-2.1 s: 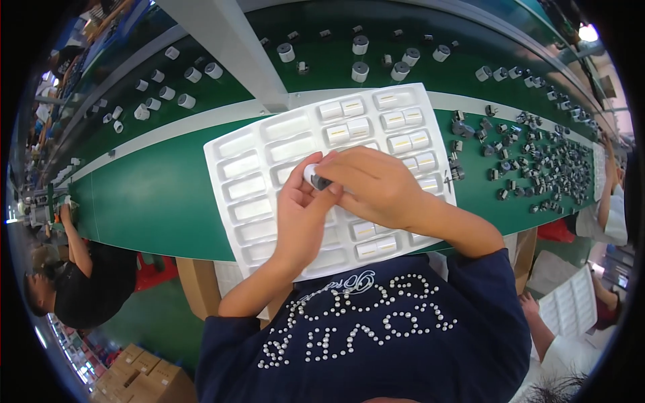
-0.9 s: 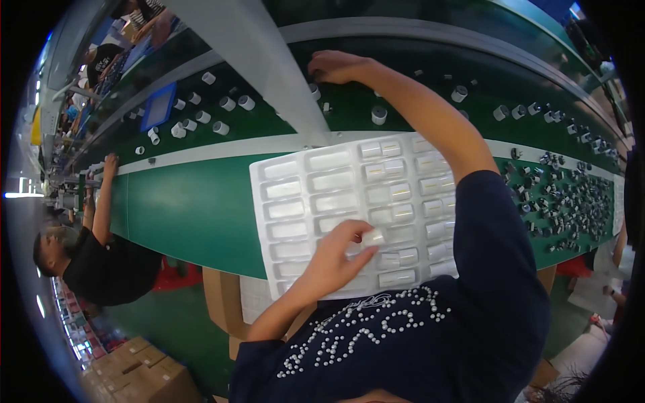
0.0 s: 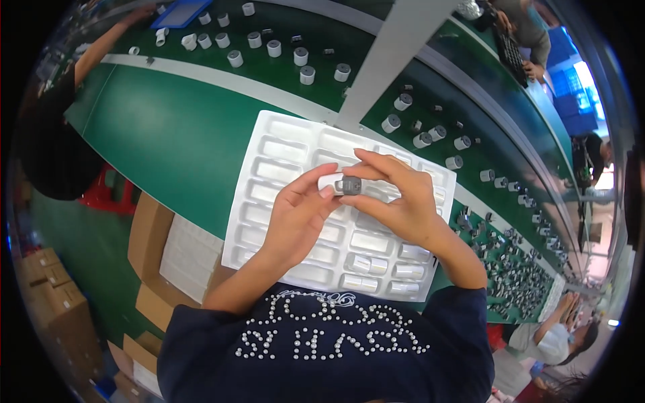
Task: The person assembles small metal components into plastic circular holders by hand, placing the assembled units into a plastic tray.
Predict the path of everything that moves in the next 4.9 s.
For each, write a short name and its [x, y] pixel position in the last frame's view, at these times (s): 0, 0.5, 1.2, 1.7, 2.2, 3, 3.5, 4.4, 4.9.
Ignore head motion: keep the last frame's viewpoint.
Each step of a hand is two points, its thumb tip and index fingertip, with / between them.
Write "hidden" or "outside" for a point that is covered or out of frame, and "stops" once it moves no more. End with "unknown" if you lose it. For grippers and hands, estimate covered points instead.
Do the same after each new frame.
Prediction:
white cylindrical plastic shell: [331, 185] [339, 194] [427, 90] hidden hidden hidden hidden hidden hidden
gray capped circuit insert: [350, 185] [356, 193] [434, 87] hidden hidden hidden hidden hidden hidden
white cylindrical plastic shell: hidden hidden hidden hidden hidden [353, 184] [357, 199] hidden hidden
left hand: [326, 189]/[335, 164] [335, 195]/[347, 175] [391, 258]/[397, 218] [390, 266]/[404, 247] [386, 263]/[400, 243] [347, 189]/[352, 159] [373, 210]/[375, 185] [363, 279]/[374, 265] [355, 224]/[361, 199]
right hand: [354, 204]/[356, 152] [362, 207]/[357, 171] [431, 94]/[438, 79] [314, 33]/[313, 13] [304, 22]/[298, 8] [385, 201]/[375, 171] [373, 214]/[365, 195] [310, 49]/[288, 31] [350, 48]/[345, 42]

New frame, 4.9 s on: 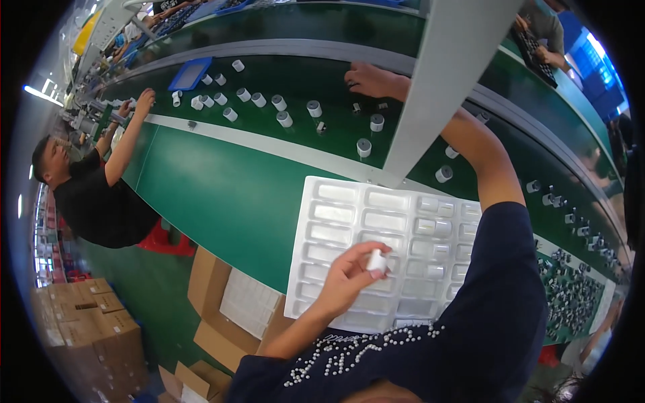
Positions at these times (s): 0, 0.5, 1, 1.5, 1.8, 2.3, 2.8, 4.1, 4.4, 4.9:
white cylindrical plastic shell: [377, 263] [352, 236] [395, 248] [383, 255] [383, 258] [397, 262] [462, 134] hidden hidden hidden
gray capped circuit insert: hidden [437, 121] [432, 216] [415, 232] [409, 254] [403, 267] [469, 131] hidden hidden hidden
white cylindrical plastic shell: hidden hidden hidden hidden hidden hidden hidden [373, 261] [376, 273] [371, 275]
gray capped circuit insert: hidden hidden [451, 248] [435, 260] [440, 255] hidden hidden [423, 249] [404, 260] [381, 277]
left hand: [383, 280]/[388, 253] [338, 236]/[346, 226] [388, 250]/[392, 230] [381, 261]/[388, 238] [378, 262]/[385, 242] [412, 264]/[412, 252] [448, 270]/[444, 239] [359, 252]/[376, 249] [360, 252]/[379, 269] [362, 254]/[379, 273]
right hand: [353, 88]/[347, 83] [422, 85]/[410, 90] [442, 212]/[418, 202] [424, 234]/[402, 217] [412, 263]/[404, 231] [412, 276]/[407, 261] [461, 148]/[466, 128] [430, 243]/[414, 237] [408, 269]/[396, 251] [390, 290]/[375, 272]

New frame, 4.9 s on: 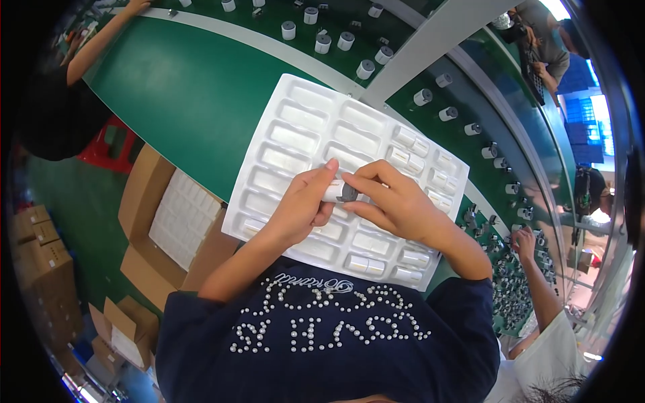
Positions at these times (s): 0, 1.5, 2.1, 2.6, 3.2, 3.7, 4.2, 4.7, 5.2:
handful of gray circuit inserts: hidden hidden hidden [361, 29] [374, 36] [384, 42] [435, 66] [480, 228] hidden
handful of gray circuit inserts: hidden hidden hidden [183, 8] [227, 0] outside [261, 13] [231, 33] [466, 236]
left hand: [331, 162]/[342, 191] [162, 29]/[144, 24] [183, 11]/[178, 0] [189, 7]/outside [310, 23]/[297, 21] outside [248, 6]/[233, 5] [263, 25]/[253, 29] [460, 251]/[468, 247]
right hand: [354, 212]/[345, 181] [477, 103]/[481, 97] [310, 10]/outside [360, 38]/[350, 29] [389, 63]/[380, 48] [382, 44]/[379, 36] [444, 59]/[428, 55] [478, 225]/[484, 219] [494, 220]/[502, 214]

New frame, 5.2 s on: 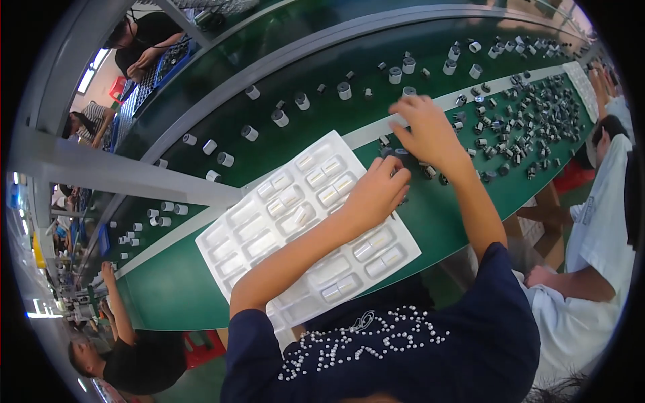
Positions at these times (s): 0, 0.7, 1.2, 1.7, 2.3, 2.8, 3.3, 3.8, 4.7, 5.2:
handful of gray circuit inserts: [398, 173] [394, 191] hidden hidden hidden hidden hidden hidden hidden hidden
white cylindrical plastic shell: [301, 217] [285, 230] [273, 240] [269, 252] [276, 254] [277, 253] [265, 120] hidden hidden hidden
gray capped circuit insert: hidden hidden [278, 146] [290, 239] [282, 249] [281, 256] [272, 116] hidden hidden hidden
white cylindrical plastic shell: [268, 328] [268, 328] [268, 328] [268, 328] [268, 328] [268, 328] hidden hidden [260, 290] [272, 271]
gray capped circuit insert: hidden hidden hidden hidden hidden hidden hidden hidden [267, 191] [268, 267]
left hand: [406, 192]/[407, 180] [311, 231]/[305, 209] [268, 243]/[273, 227] [260, 259]/[266, 238] [275, 258]/[275, 237] [301, 260]/[283, 235] [290, 281]/[266, 254] [291, 317]/[282, 303] [249, 295]/[249, 278] [259, 263]/[274, 262]
right hand: [398, 125]/[397, 111] [311, 89]/[308, 82] [287, 132]/[272, 136] [283, 240]/[271, 230] [291, 258]/[278, 239] [296, 259]/[291, 254] [271, 125]/[270, 112] [256, 123]/[247, 120] [271, 188]/[261, 180] [284, 270]/[260, 262]

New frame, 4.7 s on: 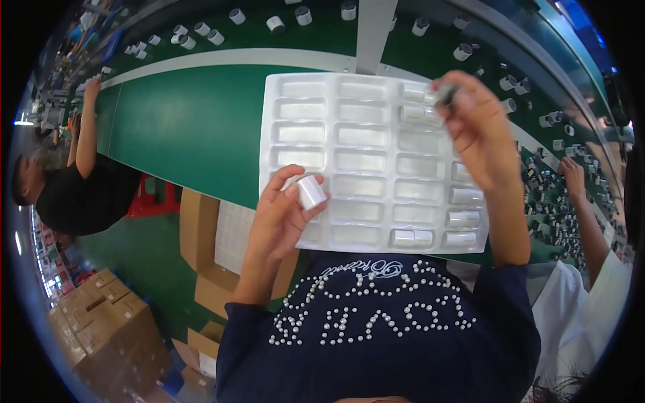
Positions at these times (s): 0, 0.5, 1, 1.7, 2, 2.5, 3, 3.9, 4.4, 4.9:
white cylindrical plastic shell: [310, 191] [356, 181] [359, 175] [377, 158] [379, 162] [385, 172] hidden hidden hidden hidden
gray capped circuit insert: [444, 95] [376, 177] [371, 176] [391, 160] [393, 165] hidden hidden hidden hidden hidden
white cylindrical plastic shell: [403, 238] [403, 238] [403, 238] [403, 238] [403, 238] [403, 238] [403, 238] [376, 179] [358, 142] [364, 147]
gray capped circuit insert: hidden hidden hidden hidden hidden hidden hidden hidden [453, 52] [395, 131]
left hand: [293, 191]/[300, 167] [341, 158]/[359, 169] [360, 148]/[366, 165] [369, 136]/[374, 154] [372, 138]/[375, 159] [401, 194]/[393, 177] [406, 168]/[406, 160] [405, 255]/[416, 236] [338, 143]/[348, 123] [349, 152]/[351, 130]
right hand: [461, 98]/[441, 77] [388, 191]/[381, 165] [389, 186]/[374, 172] [405, 168]/[402, 160] [406, 171]/[403, 162] [409, 197]/[393, 182] [406, 180]/[391, 168] [421, 29]/[415, 22] [461, 45]/[435, 40] [403, 145]/[393, 110]

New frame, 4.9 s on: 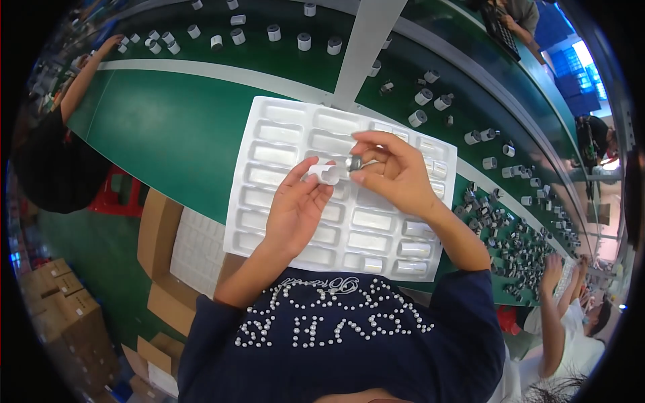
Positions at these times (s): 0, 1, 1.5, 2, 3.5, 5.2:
white cylindrical plastic shell: [324, 174] [332, 182] [339, 174] hidden hidden hidden
gray capped circuit insert: [353, 163] [344, 191] hidden hidden hidden hidden
white cylindrical plastic shell: [373, 264] [373, 264] [373, 264] hidden [340, 179] hidden
left hand: [310, 178]/[314, 158] [346, 194]/[340, 161] [353, 185]/[352, 165] [373, 272]/[382, 266] [331, 182]/[338, 164] [401, 276]/[409, 263]
right hand: [358, 176]/[354, 145] [353, 204]/[354, 195] [354, 193]/[348, 180] [447, 90]/[450, 82] [365, 198]/[362, 171] [405, 89]/[408, 75]

